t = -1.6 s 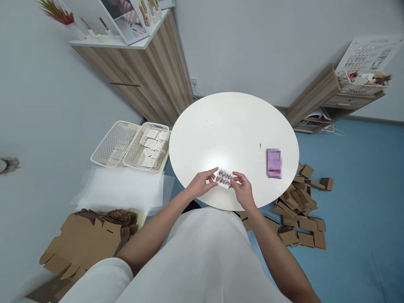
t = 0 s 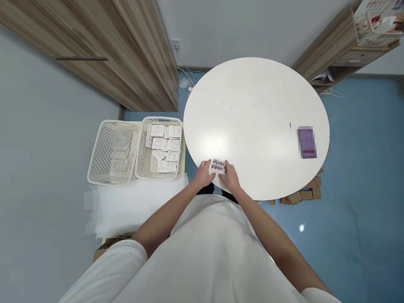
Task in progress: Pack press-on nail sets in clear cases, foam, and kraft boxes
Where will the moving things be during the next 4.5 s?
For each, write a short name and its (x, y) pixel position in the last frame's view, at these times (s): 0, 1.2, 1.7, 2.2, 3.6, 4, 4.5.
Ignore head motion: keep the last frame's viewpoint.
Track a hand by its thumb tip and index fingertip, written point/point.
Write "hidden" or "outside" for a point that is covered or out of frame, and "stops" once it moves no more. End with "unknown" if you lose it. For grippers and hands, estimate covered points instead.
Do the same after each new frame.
white card of purple press-on nails: (218, 166) (206, 150) stops
left hand: (215, 174)/(212, 160) (205, 165)/(201, 151) (204, 172)/(198, 158) (216, 192)/(209, 179) (160, 260)/(152, 246) (123, 214)/(121, 206) (129, 168)/(125, 169)
right hand: (221, 175)/(225, 161) (208, 164)/(213, 148) (218, 173)/(222, 157) (252, 191)/(248, 173) (182, 229)/(180, 214) (138, 180)/(136, 175) (134, 161)/(130, 157)

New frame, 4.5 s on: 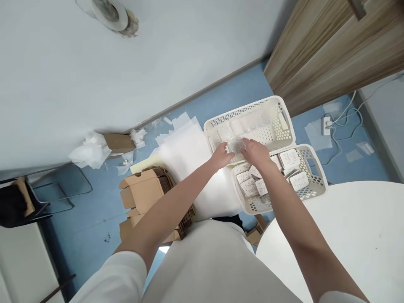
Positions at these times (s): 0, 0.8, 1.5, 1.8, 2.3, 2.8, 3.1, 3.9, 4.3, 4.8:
clear hinged plastic case: (235, 146) (239, 151) outside outside outside outside outside outside outside outside
left hand: (236, 155)/(227, 143) (233, 161)/(228, 142) outside/(234, 300) outside outside outside outside outside outside outside
right hand: (241, 151)/(242, 142) (248, 152)/(249, 139) outside outside outside outside outside outside outside outside

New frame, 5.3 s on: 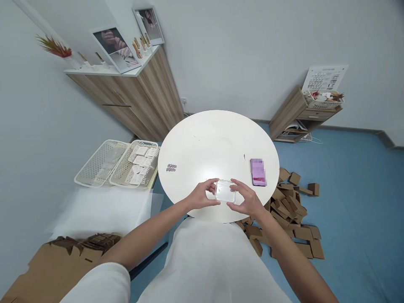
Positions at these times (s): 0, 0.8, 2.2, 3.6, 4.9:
clear hinged plastic case: (225, 191) (223, 187) (216, 190) (216, 182) (216, 182)
left hand: (220, 204)/(221, 180) (216, 196)/(214, 180) (211, 199)/(210, 191) (208, 202)/(205, 194) (166, 174)/(169, 163)
right hand: (230, 203)/(229, 188) (227, 198)/(227, 183) (220, 201)/(223, 192) (219, 196)/(223, 189) (176, 179)/(180, 169)

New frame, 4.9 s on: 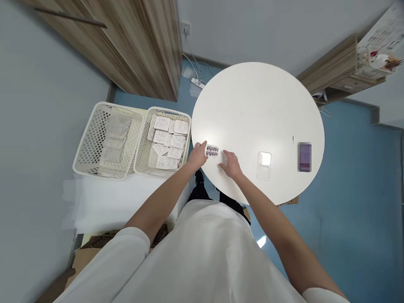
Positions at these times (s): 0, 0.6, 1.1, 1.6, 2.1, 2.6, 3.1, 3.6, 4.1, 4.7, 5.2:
white card of purple press-on nails: (212, 151) (212, 151) (220, 156) (261, 173) (262, 173) (263, 171) (265, 177) (274, 190) (291, 216) (291, 220) (292, 222)
clear hinged plastic case: (264, 169) (264, 169) (264, 169) (264, 169) (264, 169) (264, 169) (267, 174) (278, 188) (296, 214) (297, 220) (295, 224)
left hand: (206, 157)/(206, 142) (206, 157)/(208, 145) (215, 163)/(216, 149) (255, 179)/(257, 166) (256, 179)/(258, 166) (256, 178)/(257, 164) (259, 183)/(259, 174) (270, 191)/(265, 183) (285, 221)/(276, 204) (282, 223)/(275, 207) (285, 220)/(278, 210)
right hand: (221, 164)/(223, 151) (218, 158)/(219, 145) (225, 165)/(228, 149) (264, 180)/(265, 166) (266, 179)/(265, 167) (268, 178)/(268, 165) (268, 188)/(265, 175) (276, 205)/(280, 186) (309, 215)/(295, 200) (312, 216)/(303, 201) (308, 215)/(296, 204)

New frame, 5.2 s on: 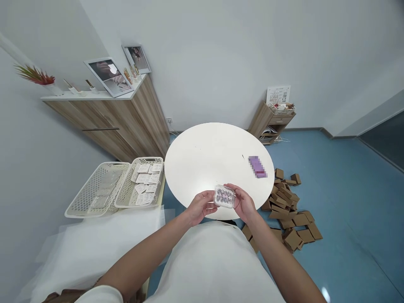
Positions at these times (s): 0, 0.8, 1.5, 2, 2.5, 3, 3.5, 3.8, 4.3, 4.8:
white card of purple press-on nails: (225, 197) (228, 201) (234, 188) (226, 189) (199, 187) (180, 181) (178, 177) stops
clear hinged plastic case: (225, 196) (228, 201) (235, 187) (226, 188) (198, 186) (180, 181) (178, 176) stops
left hand: (214, 193)/(217, 193) (222, 203)/(220, 199) (230, 191)/(227, 188) (223, 197)/(218, 189) (199, 195)/(192, 187) (179, 190)/(174, 182) (178, 184)/(173, 177) (179, 185)/(173, 176) (179, 186)/(171, 177) (181, 197)/(174, 193)
right hand: (235, 189)/(228, 185) (235, 205)/(230, 206) (241, 192)/(237, 194) (233, 193)/(228, 195) (206, 189)/(206, 186) (185, 186)/(188, 182) (180, 182)/(185, 176) (181, 183)/(186, 177) (180, 185)/(187, 177) (194, 197)/(197, 191)

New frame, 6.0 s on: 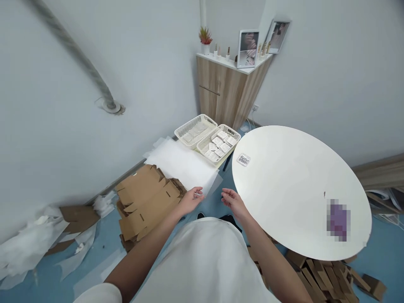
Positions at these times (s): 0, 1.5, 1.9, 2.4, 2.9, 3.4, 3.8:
left hand: (204, 197)/(204, 190) (196, 176)/(192, 177) (196, 177)/(193, 178) (193, 171)/(192, 173) (187, 168)/(190, 173) (188, 170)/(190, 175) (187, 168)/(191, 171)
right hand: (225, 195)/(223, 192) (199, 174)/(199, 169) (195, 169)/(195, 163) (197, 177)/(190, 171) (190, 172)/(189, 163) (197, 162)/(197, 163) (187, 177)/(186, 165)

